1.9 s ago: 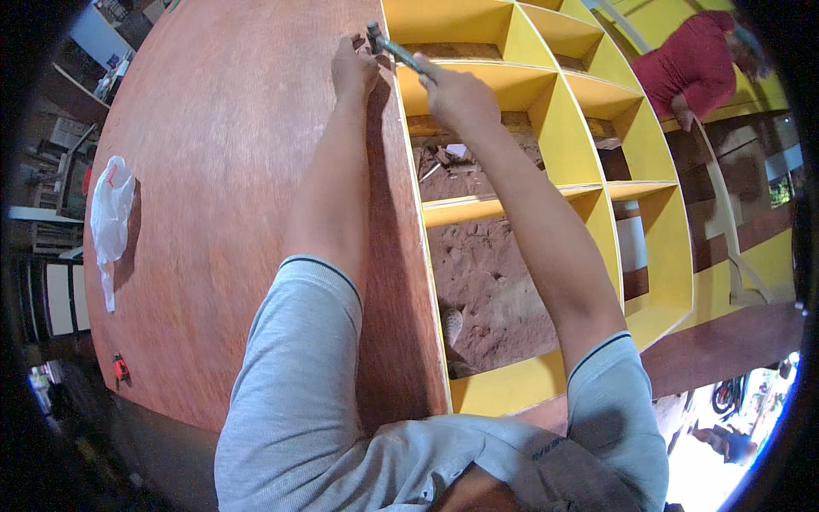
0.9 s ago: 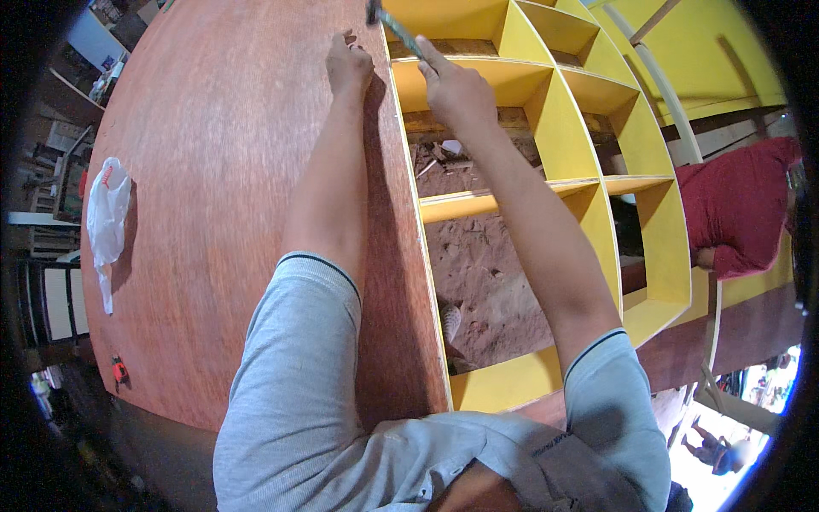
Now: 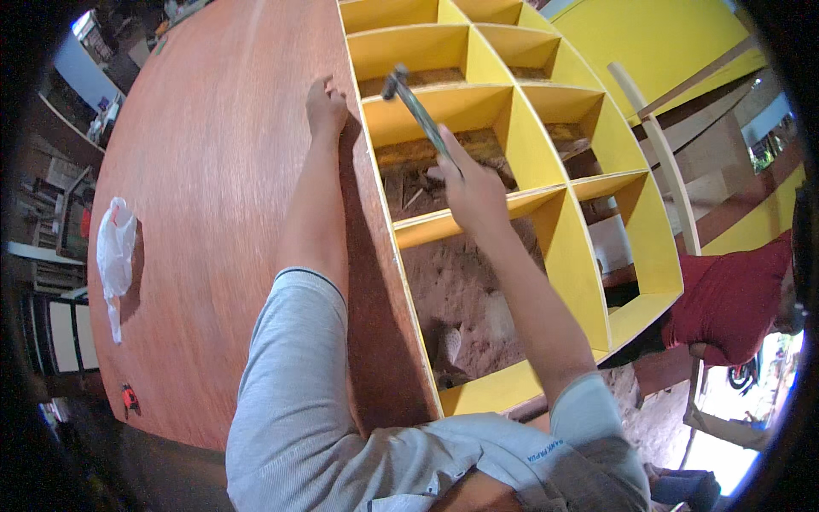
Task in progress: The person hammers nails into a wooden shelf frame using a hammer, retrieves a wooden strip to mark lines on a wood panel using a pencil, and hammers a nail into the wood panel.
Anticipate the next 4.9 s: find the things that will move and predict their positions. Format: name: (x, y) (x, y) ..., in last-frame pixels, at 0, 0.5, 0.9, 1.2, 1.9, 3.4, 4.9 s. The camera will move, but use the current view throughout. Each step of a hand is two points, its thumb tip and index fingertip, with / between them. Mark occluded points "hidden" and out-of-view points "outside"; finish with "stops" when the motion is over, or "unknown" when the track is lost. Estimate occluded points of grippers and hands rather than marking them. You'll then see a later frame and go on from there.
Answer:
hammer with green handle: (420, 114) (520, 292) (531, 287) (537, 285) (373, 328) (233, 344) (233, 344)
left hand: (334, 92)/(331, 80) (361, 177)/(338, 149) (360, 349)/(331, 301) (360, 410)/(328, 366) (281, 412)/(244, 392) (129, 445)/(125, 430) (71, 284)/(73, 276)
right hand: (442, 162)/(443, 132) (521, 339)/(530, 318) (530, 332)/(540, 314) (534, 328)/(546, 310) (417, 349)/(419, 325) (134, 314)/(135, 283) (115, 267)/(123, 278)

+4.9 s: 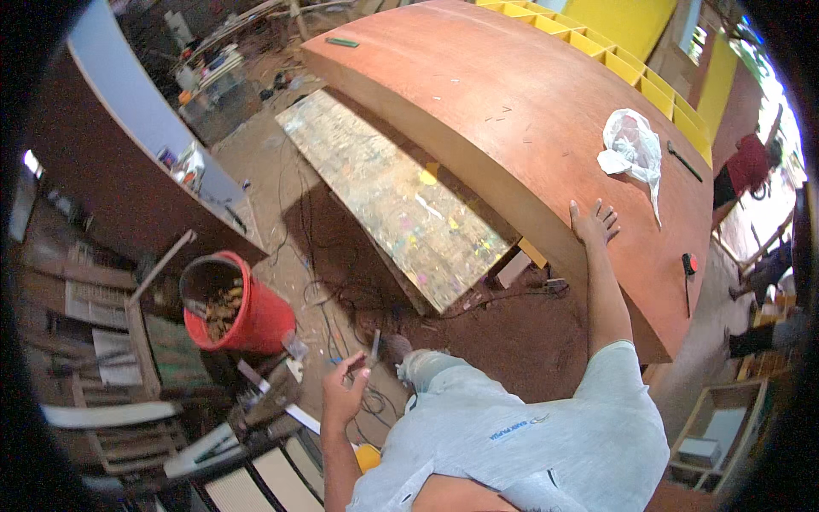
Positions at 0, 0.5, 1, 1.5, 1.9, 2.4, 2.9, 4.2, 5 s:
left hand: (368, 372)/(362, 354) (303, 246)/(308, 236) (273, 165)/(280, 160) (254, 115)/(259, 113) (244, 92)/(247, 91) (219, 83)/(221, 83) (213, 75)/(213, 76) (237, 11)/(239, 12) (243, 16)/(244, 17)
right hand: (574, 206)/(603, 200) (510, 145)/(548, 153) (456, 101)/(488, 108) (463, 90)/(484, 105) (417, 41)/(429, 55) (281, 44)/(282, 42) (249, 46)/(251, 45) (266, 25)/(268, 25) (261, 22)/(262, 22)

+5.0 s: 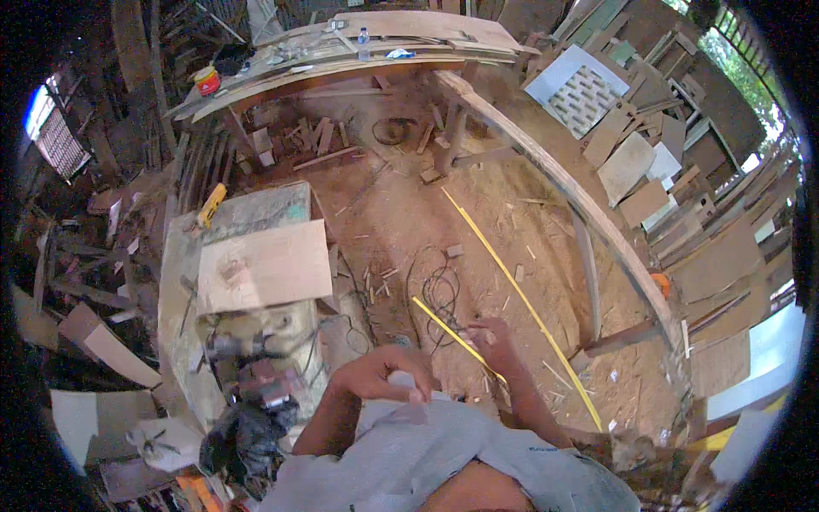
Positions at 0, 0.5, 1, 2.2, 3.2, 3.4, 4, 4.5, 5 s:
metal try square with red handle: (466, 36) (466, 36) (466, 36) (471, 39) (477, 126) (450, 165) (465, 286) (452, 447) outside
dark pencil: hidden hidden hidden (457, 90) hidden hidden (448, 283) (370, 457) outside
left hand: (416, 405)/(421, 404) (371, 209)/(372, 211) (394, 115)/(391, 117) (466, 41)/(468, 40) (464, 114)/(477, 116) (444, 143)/(457, 157) (477, 262)/(489, 279) (473, 415)/(485, 426) outside
right hand: (476, 331)/(478, 320) (452, 211)/(455, 208) (431, 108)/(431, 112) (455, 88)/(459, 91) (466, 118)/(471, 126) (457, 141)/(463, 148) (436, 268)/(435, 281) (360, 467)/(358, 480) outside

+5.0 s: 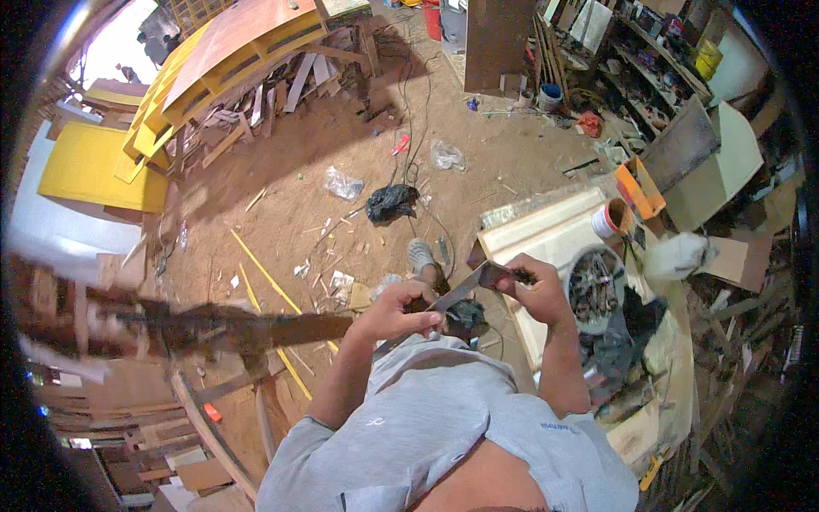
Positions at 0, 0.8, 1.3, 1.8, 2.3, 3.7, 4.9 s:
metal try square with red handle: (467, 284) (358, 28) outside outside outside outside outside
dark pencil: (522, 275) (401, 77) (415, 14) outside outside outside outside
left hand: (439, 316)/(432, 317) (393, 71)/(397, 81) (379, 28)/(383, 29) outside outside outside outside
right hand: (498, 284)/(502, 269) (392, 76)/(399, 73) (407, 17)/(411, 16) outside outside outside outside

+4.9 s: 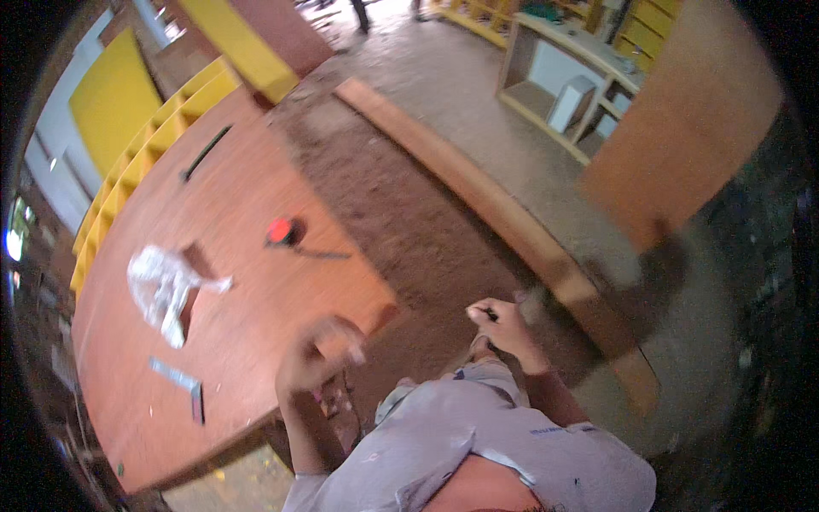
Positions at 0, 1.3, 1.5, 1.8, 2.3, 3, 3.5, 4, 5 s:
dark pencil: (489, 314) (405, 84) (374, 77) (319, 52) (287, 47) (249, 40) (221, 56) (198, 59) hidden
light blue plank: hidden (185, 3) (185, 3) (185, 3) (185, 3) (185, 3) (185, 3) (185, 3) (153, 32)
left hand: (353, 351)/(350, 343) (370, 54)/(374, 58) (341, 56)/(343, 59) (303, 55)/(304, 57) (260, 53)/(261, 56) (221, 56)/(220, 59) (208, 72)/(207, 76) (195, 81)/(194, 85) (167, 108)/(167, 112)
right hand: (474, 312)/(476, 310) (394, 85)/(398, 93) (366, 78)/(369, 85) (312, 45)/(314, 59) (283, 45)/(278, 47) (244, 41)/(244, 45) (219, 57)/(219, 60) (195, 61)/(197, 64) (163, 44)/(169, 41)

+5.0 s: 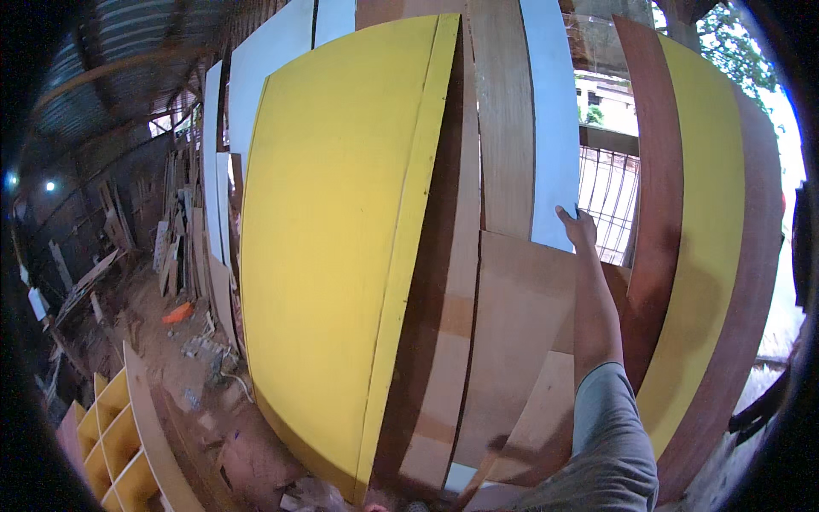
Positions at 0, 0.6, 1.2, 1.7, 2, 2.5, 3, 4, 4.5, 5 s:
dark pencil: hidden (591, 212) (593, 219) (595, 220) (608, 218) (598, 220) (576, 220) (524, 166) (463, 49) hidden
light blue plank: (552, 122) (542, 175) (539, 168) (546, 161) (566, 162) (554, 136) (537, 137) stops
long tan plywood strip: (505, 115) (505, 115) (505, 115) (505, 115) (505, 115) (505, 115) (505, 115) (512, 138) (471, 94) (444, 112)
tall pinkish-brown plywood plank: (454, 269) (454, 269) (429, 261) (426, 270) (427, 280) (427, 282) (435, 294) (425, 344) (424, 348) (423, 390)
wide brown plywood board: (525, 314) (525, 314) (525, 314) (519, 321) (526, 314) (515, 311) (508, 320) stops
left hand: (385, 481)/(381, 479) (453, 403)/(448, 378) (439, 317)/(428, 280) (432, 307)/(427, 276) (432, 310)/(435, 282) (440, 318)/(427, 286) (461, 316)/(443, 287) (465, 315)/(445, 292) (468, 322)/(445, 290) (412, 220)/(379, 185)
right hand: (557, 209)/(574, 213) (577, 204)/(587, 228) (579, 205)/(588, 230) (580, 207)/(590, 228) (592, 205)/(602, 219) (584, 209)/(593, 226) (566, 216)/(576, 211) (507, 170)/(519, 167) (449, 47)/(469, 50) outside

